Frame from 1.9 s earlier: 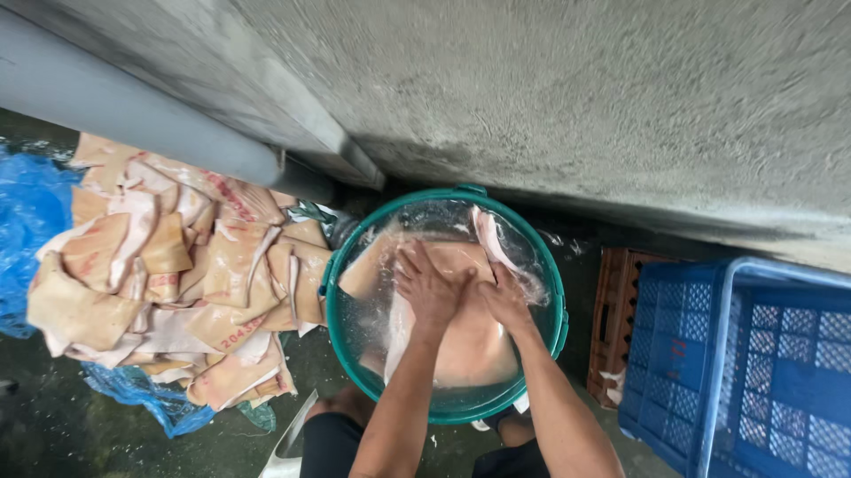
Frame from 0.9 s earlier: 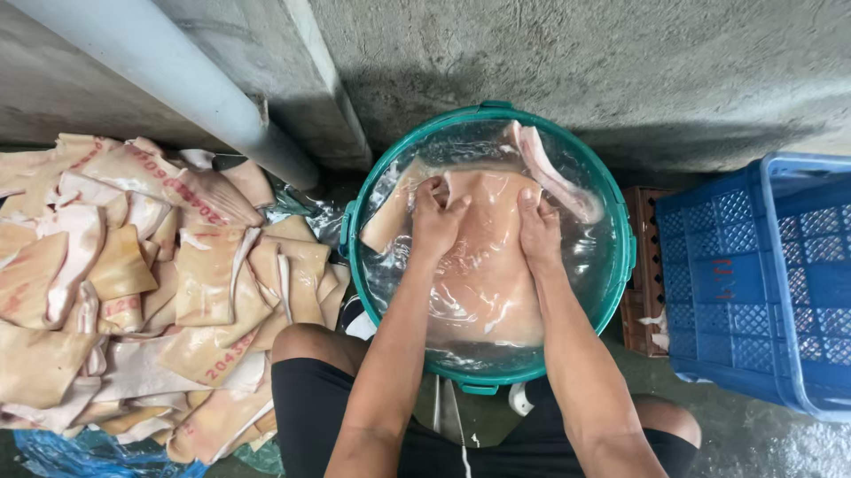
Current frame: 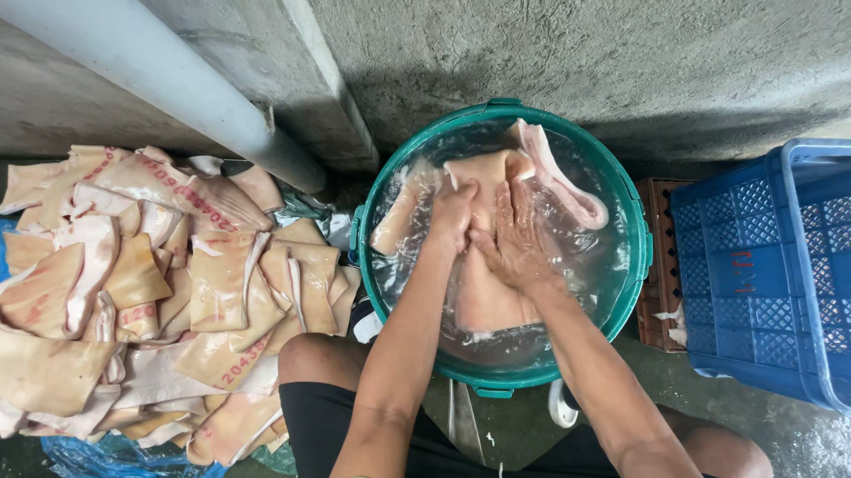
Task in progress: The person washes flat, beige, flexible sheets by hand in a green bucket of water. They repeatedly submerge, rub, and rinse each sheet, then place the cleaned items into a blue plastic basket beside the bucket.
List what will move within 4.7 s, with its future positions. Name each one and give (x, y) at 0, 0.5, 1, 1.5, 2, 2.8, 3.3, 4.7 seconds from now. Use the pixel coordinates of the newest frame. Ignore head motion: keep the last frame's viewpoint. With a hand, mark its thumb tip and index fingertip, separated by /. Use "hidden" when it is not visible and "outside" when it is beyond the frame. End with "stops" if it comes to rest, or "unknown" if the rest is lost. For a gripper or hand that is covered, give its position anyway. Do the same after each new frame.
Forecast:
large tan pork skin sheet: (492, 239) (502, 235) (488, 212) (491, 200) (489, 221) (498, 224) (503, 224) (513, 221)
left hand: (472, 183)/(468, 171) (487, 202)/(482, 175) (468, 195)/(464, 187) (481, 193)/(461, 168) (462, 208)/(476, 214) (463, 210)/(478, 211) (458, 200)/(481, 196) (490, 222)/(485, 216)
right hand: (473, 225)/(506, 174) (519, 186)/(525, 172) (500, 167)/(524, 132) (523, 224)/(522, 192) (464, 211)/(475, 173) (468, 185)/(478, 172) (461, 195)/(485, 163) (499, 193)/(537, 154)

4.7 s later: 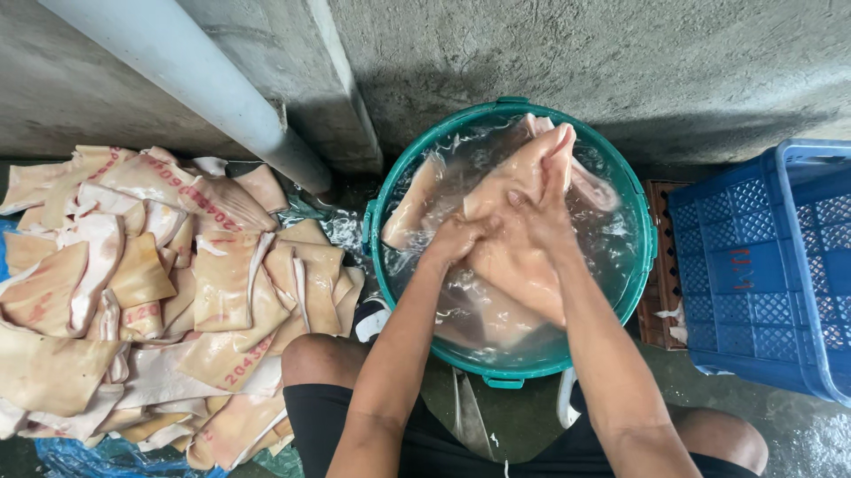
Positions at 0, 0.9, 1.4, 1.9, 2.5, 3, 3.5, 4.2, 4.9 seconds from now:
large tan pork skin sheet: (521, 219) (580, 170) (475, 147) (391, 189) (409, 191) stops
beige stamped pork skin sheet: (585, 179) (585, 179) (585, 179) (585, 179) (531, 147) (568, 163) (588, 147) (546, 199) (564, 184)
left hand: (500, 218)/(494, 214) (537, 171)/(535, 155) (432, 133)/(397, 126) (309, 160)/(280, 156) (454, 159)/(440, 131) (490, 174)/(486, 151) (503, 169)/(517, 177) (505, 196)/(499, 182) (509, 176)/(492, 158)
right hand: (510, 189)/(546, 152) (622, 208)/(644, 140) (499, 109)/(536, 71) (348, 139)/(358, 106) (506, 170)/(526, 144) (541, 179)/(563, 156) (608, 153)/(614, 139) (540, 203)/(546, 180) (565, 207)/(557, 191)

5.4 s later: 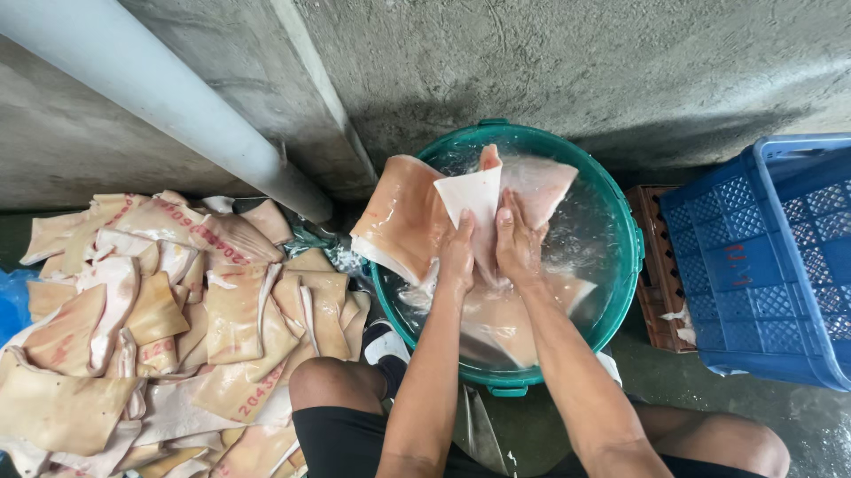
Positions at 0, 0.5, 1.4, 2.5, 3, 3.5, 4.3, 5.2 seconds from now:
beige stamped pork skin sheet: (505, 202) (492, 205) (519, 215) (504, 222) (510, 237) (523, 233) (532, 219) (517, 209)
left hand: (468, 211)/(473, 203) (470, 225)/(478, 224) (509, 230)/(508, 212) (479, 222)/(482, 222) (465, 217)/(482, 227) (510, 258)/(484, 224) (523, 251)/(507, 214) (521, 239)/(496, 196)
right hand: (495, 216)/(510, 194) (467, 203)/(476, 175) (519, 238)/(521, 246) (482, 227)/(484, 213) (473, 230)/(471, 209) (496, 230)/(494, 205) (553, 226)/(567, 202) (546, 196)/(536, 199)

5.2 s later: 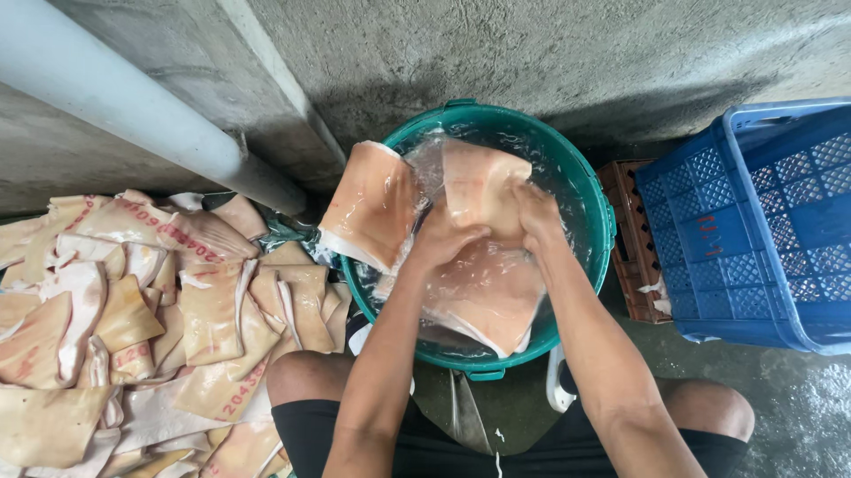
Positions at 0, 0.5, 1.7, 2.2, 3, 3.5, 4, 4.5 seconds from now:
large tan pork skin sheet: (372, 206) (372, 206) (372, 206) (372, 206) (372, 206) (372, 206) (362, 244) (326, 191)
beige stamped pork skin sheet: (484, 193) (483, 168) (479, 204) (504, 230) (481, 168) (394, 177) (362, 197) (377, 207)
left hand: (489, 222)/(463, 180) (469, 164)/(453, 144) (445, 212)/(459, 215) (506, 256)/(499, 238) (479, 167)/(477, 153) (343, 198)/(352, 194) (314, 220)/(331, 220) (337, 234)/(303, 207)
right hand: (515, 178)/(506, 182) (455, 239)/(476, 191) (452, 234)/(454, 207) (461, 204)/(464, 188) (554, 179)/(563, 159) (407, 123)/(415, 118) (339, 135)/(344, 125) (381, 154)/(394, 142)

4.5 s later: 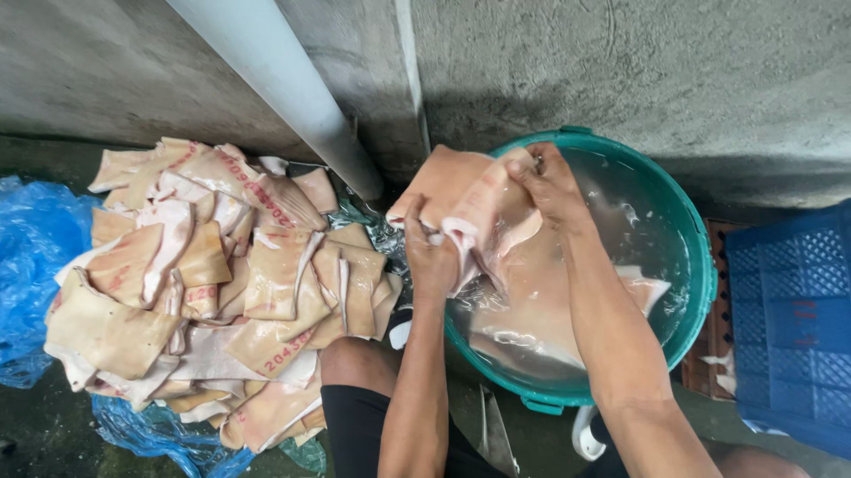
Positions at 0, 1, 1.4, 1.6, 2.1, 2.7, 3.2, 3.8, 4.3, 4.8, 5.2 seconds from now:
large tan pork skin sheet: (445, 189) (469, 212) (475, 226) (511, 215) (726, 180) outside outside outside outside outside outside
beige stamped pork skin sheet: (492, 215) (513, 239) (522, 247) (562, 252) (773, 252) outside outside outside outside outside outside
left hand: (450, 233)/(422, 198) (491, 243)/(434, 252) (490, 250)/(470, 241) (531, 261)/(509, 229) (681, 237)/(677, 203) outside outside outside outside (834, 312)/outside outside
right hand: (511, 165)/(521, 155) (501, 175)/(519, 167) (519, 211)/(524, 181) (566, 238)/(568, 186) (698, 286)/(748, 218) (847, 354)/outside outside outside outside outside outside

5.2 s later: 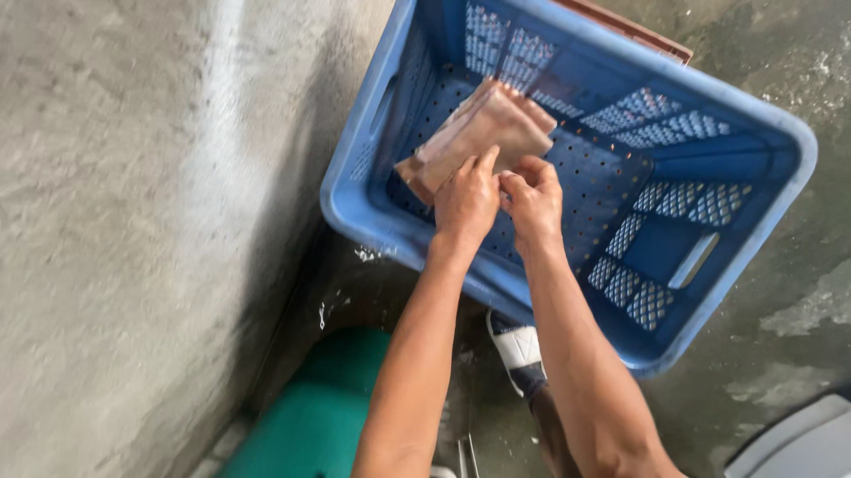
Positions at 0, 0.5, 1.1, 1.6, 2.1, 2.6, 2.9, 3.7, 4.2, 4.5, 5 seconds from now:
blue plastic basket: (565, 179) (565, 179) (565, 183) (571, 181) (557, 200) (535, 205) (532, 216) (519, 228) (497, 208) (518, 210) (518, 210)
brown plastic crate: (598, 80) (598, 80) (459, 246) (461, 246) (421, 262) (413, 299) (403, 304) (363, 321) (363, 321) (363, 321) hidden
left hand: (496, 176)/(493, 148) (470, 251)/(461, 240) (448, 234)/(438, 236) (465, 239)/(438, 246) (449, 252)/(436, 266) (418, 255)/(421, 252) (344, 288)/(339, 286) (449, 320)/(443, 308) (441, 281)/(436, 264) (419, 290)/(403, 255) outside
right hand: (507, 176)/(518, 164) (494, 283)/(500, 269) (476, 243)/(472, 236) (476, 249)/(472, 242) (474, 254)/(471, 248) (449, 281)/(445, 274) (438, 361)/(434, 347) (442, 374)/(435, 354) (468, 296)/(446, 274) (430, 302)/(417, 289) outside

